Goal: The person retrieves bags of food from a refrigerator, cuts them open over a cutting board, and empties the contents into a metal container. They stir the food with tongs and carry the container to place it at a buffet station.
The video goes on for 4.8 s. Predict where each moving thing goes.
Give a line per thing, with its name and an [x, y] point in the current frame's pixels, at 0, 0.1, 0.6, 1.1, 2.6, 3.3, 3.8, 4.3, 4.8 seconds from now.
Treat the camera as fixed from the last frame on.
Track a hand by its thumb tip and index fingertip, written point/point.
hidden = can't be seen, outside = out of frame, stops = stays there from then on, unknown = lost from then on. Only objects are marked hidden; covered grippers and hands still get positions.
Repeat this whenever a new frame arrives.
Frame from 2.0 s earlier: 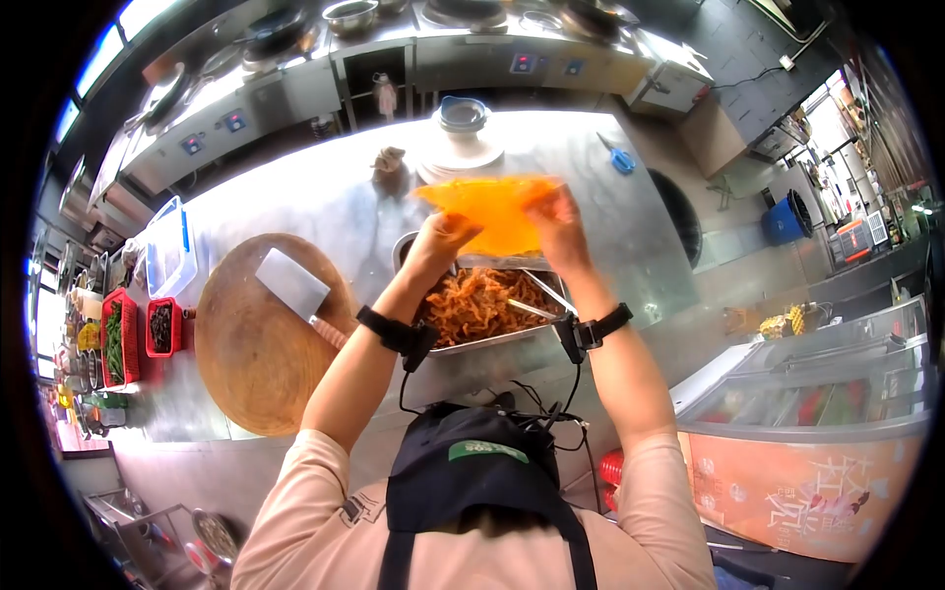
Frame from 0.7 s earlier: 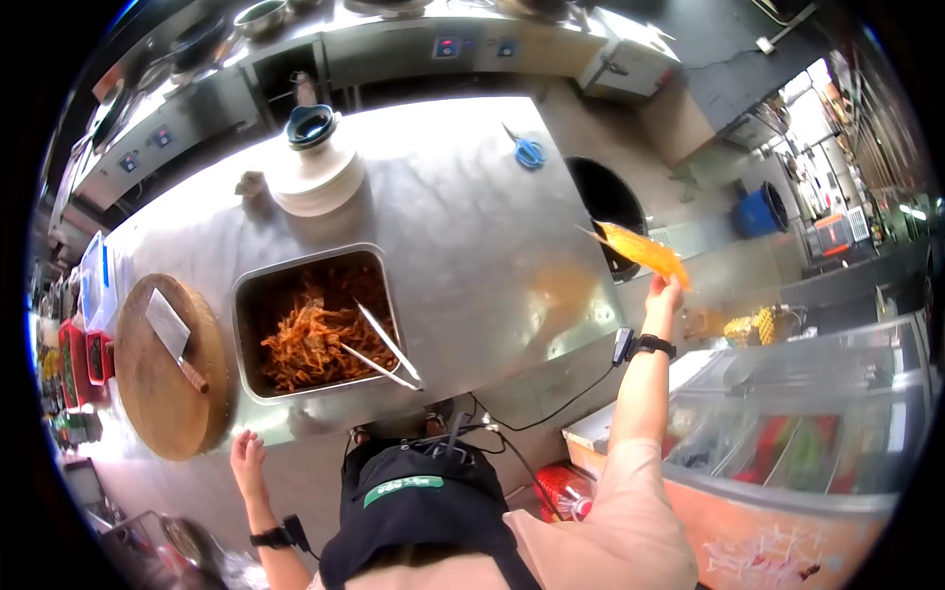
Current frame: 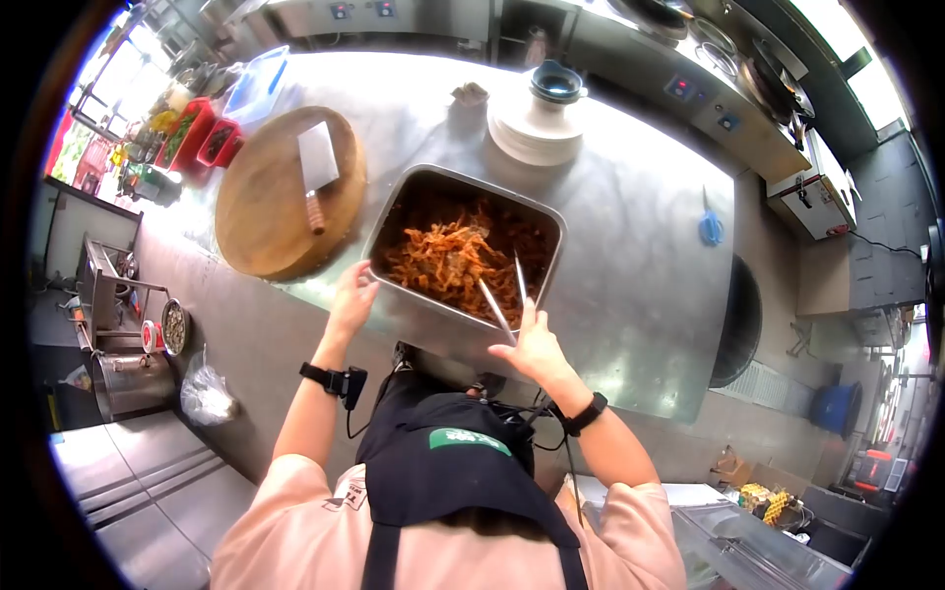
rectangular metal pan of shredded food: [467, 251] [464, 249] [431, 234] [431, 234] [435, 229] [435, 227] [434, 225] [436, 231] [430, 235]
metal tongs: [509, 299] [508, 294] [511, 307] [473, 282] [453, 232] [470, 237] [487, 265] [458, 250] [500, 242]
left hand: [374, 284]/[366, 263] [371, 270]/[361, 246] [323, 281]/[326, 266] [314, 275]/[319, 264] [370, 245]/[365, 234] [369, 247]/[365, 236] [368, 246]/[363, 236] [369, 261]/[363, 248] [367, 260]/[362, 247]
right hand: [495, 347]/[532, 301] [509, 334]/[532, 291] [494, 352]/[520, 336] [463, 318]/[465, 316] [450, 256]/[456, 237] [457, 268]/[479, 241] [479, 285]/[493, 267] [449, 261]/[456, 258] [487, 259]/[500, 253]

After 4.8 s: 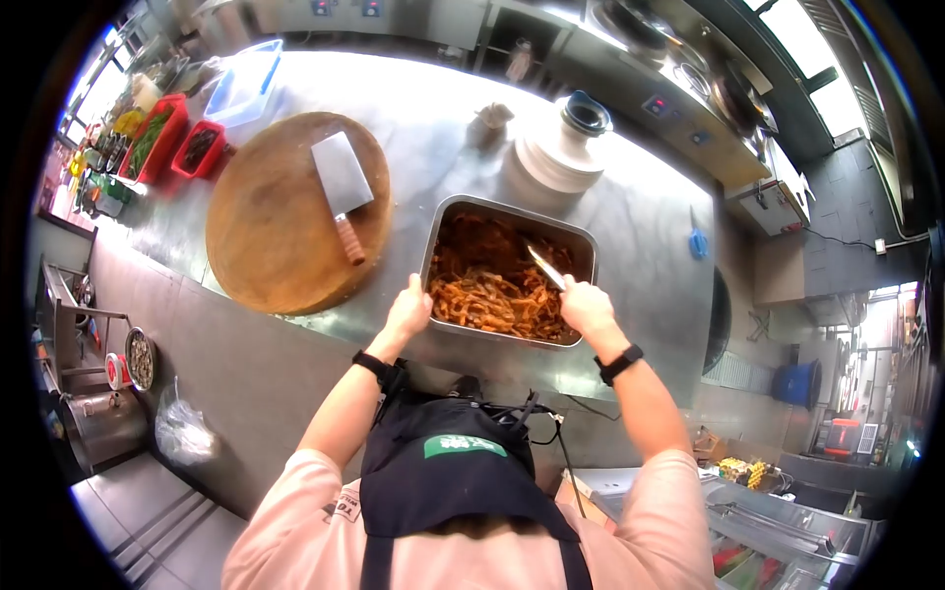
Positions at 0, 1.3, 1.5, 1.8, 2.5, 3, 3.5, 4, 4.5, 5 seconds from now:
metal tongs: [551, 271] [501, 300] [519, 304] [519, 303] [551, 315] [541, 326] [531, 288] [565, 281] [514, 264] [499, 293]
right hand: [564, 293]/[572, 287] [526, 320]/[527, 312] [552, 329]/[554, 321] [544, 323]/[547, 317] [568, 335]/[574, 331] [563, 347]/[566, 338] [559, 318]/[561, 305] [582, 311]/[588, 301] [533, 292]/[538, 284] [516, 307]/[522, 309]

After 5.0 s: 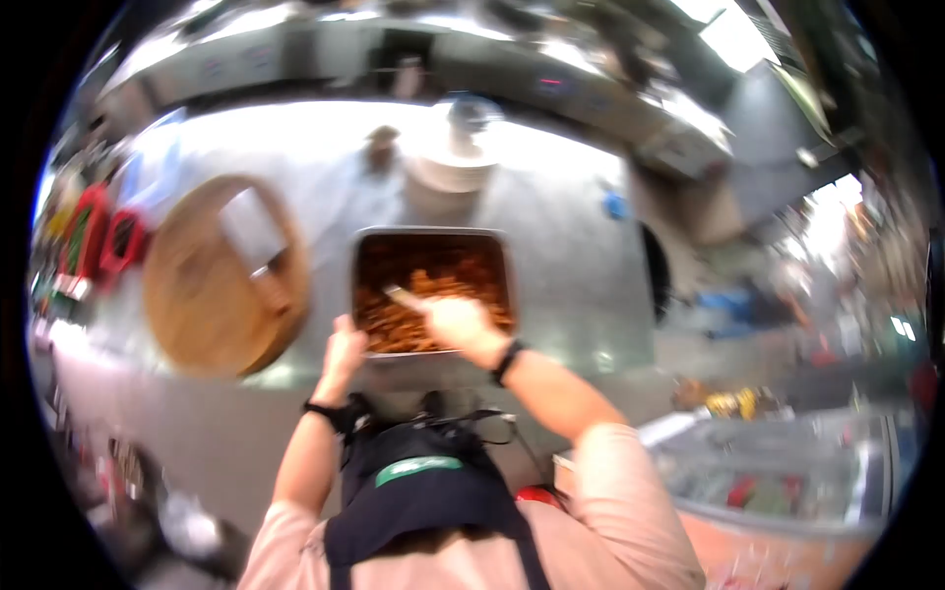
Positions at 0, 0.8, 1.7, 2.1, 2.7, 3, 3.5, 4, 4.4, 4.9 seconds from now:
metal tongs: [415, 302] [434, 307] [512, 320] [441, 320] [450, 340] [461, 312] [442, 293] [486, 289] [457, 294] [496, 295]
right hand: [434, 311]/[441, 312] [461, 328]/[467, 323] [533, 339]/[537, 335] [468, 346]/[474, 338] [477, 354]/[479, 350] [491, 334]/[493, 325] [474, 312]/[476, 306] [511, 311]/[515, 305] [486, 313]/[488, 311] [524, 320]/[527, 316]

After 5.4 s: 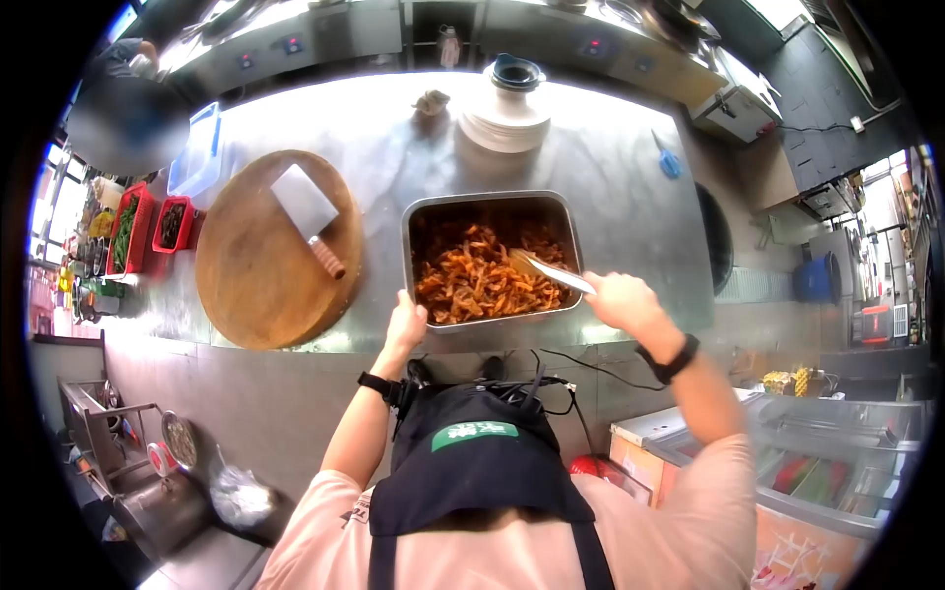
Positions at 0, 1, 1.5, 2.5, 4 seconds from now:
metal tongs: [558, 274] [515, 284] [509, 295] [505, 304] [554, 272]
left hand: [418, 305]/[405, 296] [416, 304]/[400, 290] [414, 304]/[400, 290] [415, 304]/[404, 297] [429, 290]/[429, 270]
right hand: [597, 299]/[599, 292] [551, 296]/[552, 294] [550, 308]/[546, 303] [533, 314]/[534, 311] [578, 312]/[594, 258]

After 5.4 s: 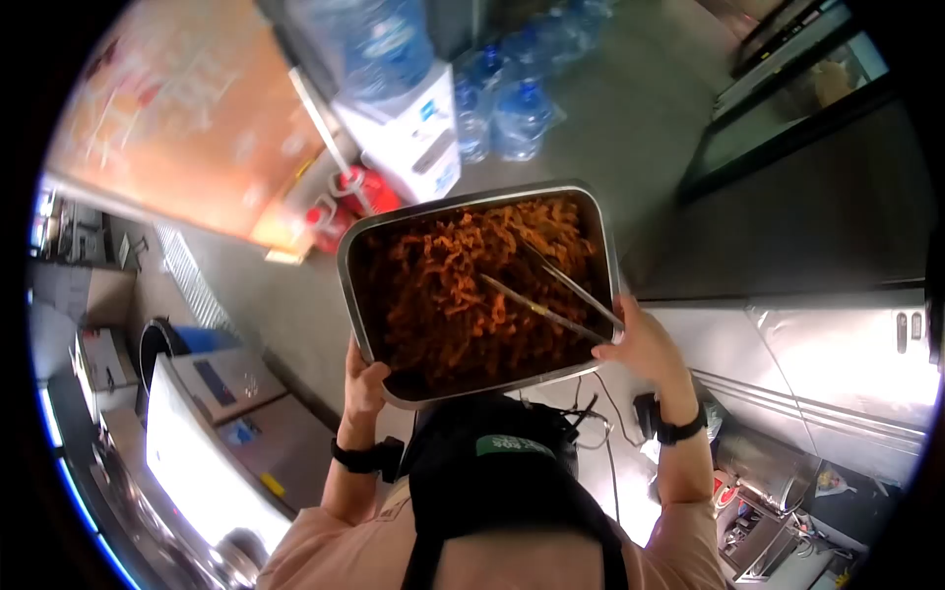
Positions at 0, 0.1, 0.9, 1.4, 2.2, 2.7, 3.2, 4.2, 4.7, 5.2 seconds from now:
rectangular metal pan of shredded food: [480, 292] [502, 259] [661, 70] [662, 61] [665, 57] [665, 57] [668, 59] [667, 59] [670, 64] [639, 80]
metal tongs: [560, 299] [580, 278] [697, 102] [695, 93] [697, 88] [700, 91] [701, 82] [698, 85] [704, 100] [681, 112]
left hand: [387, 354]/[387, 312] [390, 329]/[393, 287] [595, 60]/[598, 45] [612, 51]/[604, 34] [614, 45]/[606, 30] [609, 43]/[609, 29] [612, 58]/[607, 39] [621, 53]/[614, 32] [612, 53]/[616, 33] [570, 79]/[573, 54]
right hand: [609, 318]/[624, 276] [605, 329]/[630, 287] [703, 126]/[719, 126] [714, 118]/[720, 116] [717, 114]/[724, 111] [715, 115]/[722, 113] [720, 113]/[728, 109] [715, 114]/[722, 110] [714, 129]/[724, 127] [693, 148]/[705, 142]

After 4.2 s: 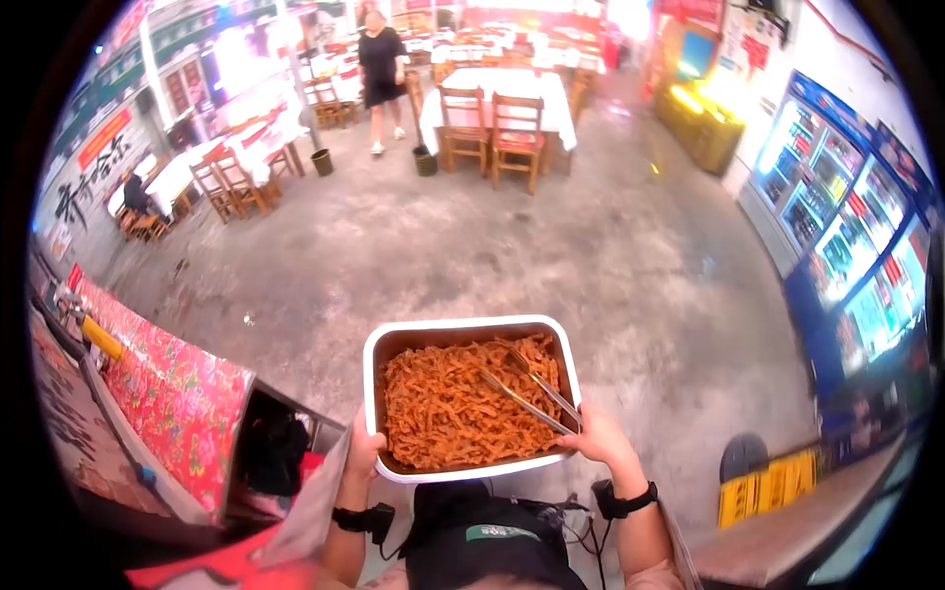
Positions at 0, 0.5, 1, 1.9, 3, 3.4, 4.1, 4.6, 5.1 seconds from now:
rectangular metal pan of shredded food: [471, 398] [478, 403] [431, 451] [358, 515] [360, 545] [366, 534] [399, 520] [438, 492] [448, 493]
metal tongs: [537, 395] [545, 421] [503, 466] [435, 552] [419, 586] [418, 588] [397, 574] [432, 546] [432, 528]
left hand: [386, 443]/[386, 396] [387, 430]/[398, 382] [349, 477]/[354, 432] [271, 506]/[291, 465] [274, 514]/[292, 481] [293, 471]/[320, 450] [371, 433]/[410, 433] [412, 419]/[448, 412] [398, 425]/[422, 409]
right hand: [560, 442]/[579, 415] [553, 474]/[579, 450] [513, 520]/[540, 495] outside/[467, 583] outside outside [371, 580]/outside [402, 555]/[426, 573] [401, 529]/[404, 532]

